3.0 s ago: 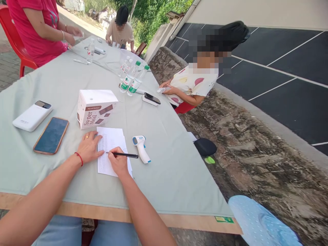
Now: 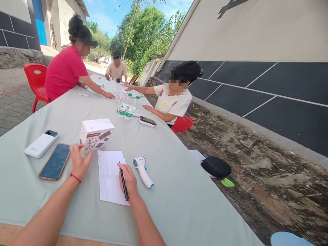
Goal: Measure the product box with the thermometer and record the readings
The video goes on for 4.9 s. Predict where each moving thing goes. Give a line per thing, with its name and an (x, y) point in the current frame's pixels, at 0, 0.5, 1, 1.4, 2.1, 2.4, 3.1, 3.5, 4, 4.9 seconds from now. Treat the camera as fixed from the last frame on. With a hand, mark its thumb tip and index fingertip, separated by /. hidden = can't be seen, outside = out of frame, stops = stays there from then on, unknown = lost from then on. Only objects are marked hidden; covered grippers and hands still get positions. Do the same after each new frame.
white and brown Super Meal box: (96, 135) (96, 134) (93, 135) (99, 142) (105, 145) (106, 146) (106, 145) (106, 145) (102, 142) (90, 132)
white and blue infrared thermometer: (142, 171) (140, 165) (141, 156) (120, 154) (118, 158) (119, 158) (119, 158) (119, 158) (125, 158) (147, 172)
left hand: (90, 153)/(84, 146) (94, 150)/(84, 139) (87, 145)/(84, 141) (94, 148)/(92, 143) (99, 152)/(96, 143) (99, 154)/(96, 143) (99, 154)/(96, 143) (100, 154)/(97, 144) (95, 151)/(90, 141) (87, 144)/(77, 138)
right hand: (121, 173)/(116, 166) (135, 169)/(143, 162) (138, 161)/(137, 159) (118, 156)/(114, 162) (116, 161)/(112, 168) (116, 161)/(111, 166) (117, 161)/(111, 164) (118, 161)/(111, 158) (126, 161)/(117, 155) (152, 178)/(139, 170)

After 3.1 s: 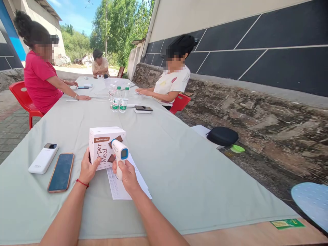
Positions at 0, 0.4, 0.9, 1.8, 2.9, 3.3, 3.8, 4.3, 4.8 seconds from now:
black pen: (128, 178) (128, 178) (128, 178) (128, 178) (133, 180) (143, 179) (140, 178) stops
white and brown Super Meal box: (105, 146) (105, 146) (101, 144) (87, 138) (94, 140) stops
white and blue infrared thermometer: (120, 156) (120, 156) (125, 156) (153, 163) (149, 170) stops
left hand: (100, 157)/(96, 146) (101, 157)/(96, 147) (96, 155)/(89, 146) (87, 150)/(76, 146) (115, 177)/(113, 168) stops
right hand: (118, 160)/(114, 163) (119, 159)/(113, 158) (126, 158)/(117, 154) (156, 168)/(143, 163) (131, 174)/(127, 169) (133, 171)/(134, 168) (127, 174)/(124, 170) (124, 177)/(126, 180) (124, 178)/(125, 180)

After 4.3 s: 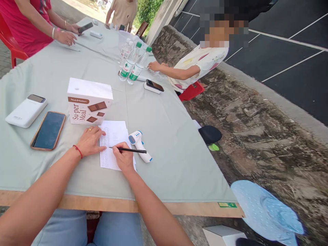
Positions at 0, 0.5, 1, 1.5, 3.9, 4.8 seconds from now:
black pen: (129, 150) (127, 149) (127, 150) (128, 149) (119, 161) (119, 161)
white and brown Super Meal box: (89, 102) (89, 102) (89, 102) (89, 102) (94, 105) (101, 104)
white and blue infrared thermometer: (140, 145) (140, 145) (140, 145) (140, 145) (139, 145) (114, 130)
left hand: (104, 147)/(104, 136) (104, 147)/(104, 136) (104, 147)/(105, 136) (104, 147)/(105, 136) (90, 121)/(76, 107) (93, 115)/(90, 111)
right hand: (114, 147)/(115, 150) (113, 148)/(114, 150) (114, 147)/(115, 150) (114, 147)/(115, 151) (138, 149)/(140, 146) (107, 135)/(108, 140)

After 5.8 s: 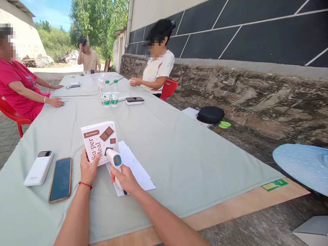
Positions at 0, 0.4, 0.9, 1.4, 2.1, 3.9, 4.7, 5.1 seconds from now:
black pen: (125, 191) (125, 191) (125, 191) (125, 191) (125, 191) (125, 191) (133, 169) (134, 170)
white and brown Super Meal box: (100, 143) (100, 144) (100, 144) (100, 144) (101, 144) hidden (87, 142) (87, 142)
white and blue infrared thermometer: (115, 165) (115, 165) (115, 166) (116, 165) (116, 165) (140, 146) (152, 156) (152, 156)
right hand: (110, 167)/(112, 177) (109, 167)/(110, 176) (110, 168)/(112, 177) (111, 168)/(113, 180) (110, 168)/(112, 180) (141, 154)/(140, 148) (130, 162)/(124, 160) (134, 159)/(129, 157)

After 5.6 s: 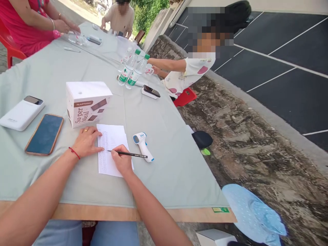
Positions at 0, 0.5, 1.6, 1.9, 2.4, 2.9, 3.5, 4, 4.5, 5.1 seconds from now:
black pen: (128, 154) (124, 155) (123, 156) (124, 156) (125, 156) (122, 156) (124, 156) (128, 159) (117, 154) (117, 154)
white and brown Super Meal box: (88, 104) (88, 104) (88, 104) (88, 104) (88, 104) (88, 104) (88, 104) (88, 104) (85, 101) (96, 113)
white and blue infrared thermometer: (143, 146) (143, 146) (143, 146) (143, 146) (143, 146) (143, 146) (143, 146) (143, 146) (140, 140) (116, 135)
left hand: (102, 149)/(100, 137) (102, 150)/(101, 137) (102, 150)/(102, 137) (102, 150)/(101, 137) (102, 150)/(102, 137) (102, 150)/(102, 137) (102, 150)/(102, 137) (101, 139)/(98, 134) (85, 123)/(70, 106) (88, 120)/(84, 116)
right hand: (112, 151)/(114, 153) (113, 153)/(114, 156) (112, 153)/(114, 157) (112, 153)/(114, 156) (113, 153)/(115, 156) (113, 153)/(115, 157) (114, 153)/(116, 156) (121, 146)/(120, 143) (135, 145)/(143, 140) (111, 143)/(109, 144)

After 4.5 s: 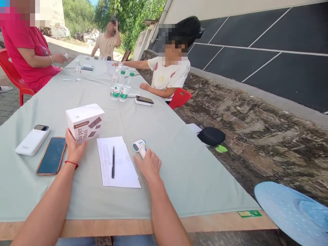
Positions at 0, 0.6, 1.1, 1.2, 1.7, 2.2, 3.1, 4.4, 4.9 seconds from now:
white and brown Super Meal box: (85, 123) (96, 131) (98, 131) (98, 132) (98, 131) (98, 131) (98, 132) (86, 124) (91, 124)
white and blue infrared thermometer: (141, 149) (112, 149) (108, 153) (109, 153) (108, 156) (108, 156) (108, 157) (150, 144) (143, 151)
left hand: (88, 141)/(74, 128) (89, 139)/(87, 135) (95, 141)/(90, 134) (95, 141)/(90, 134) (90, 140)/(87, 133) (91, 141)/(87, 132) (91, 142)/(86, 132) (86, 135)/(78, 126) (87, 142)/(83, 142)
right hand: (138, 155)/(146, 149) (110, 156)/(110, 157) (107, 154)/(105, 159) (107, 155)/(105, 160) (104, 160)/(103, 168) (104, 160)/(103, 169) (104, 161)/(101, 166) (143, 148)/(141, 148) (141, 154)/(145, 150)

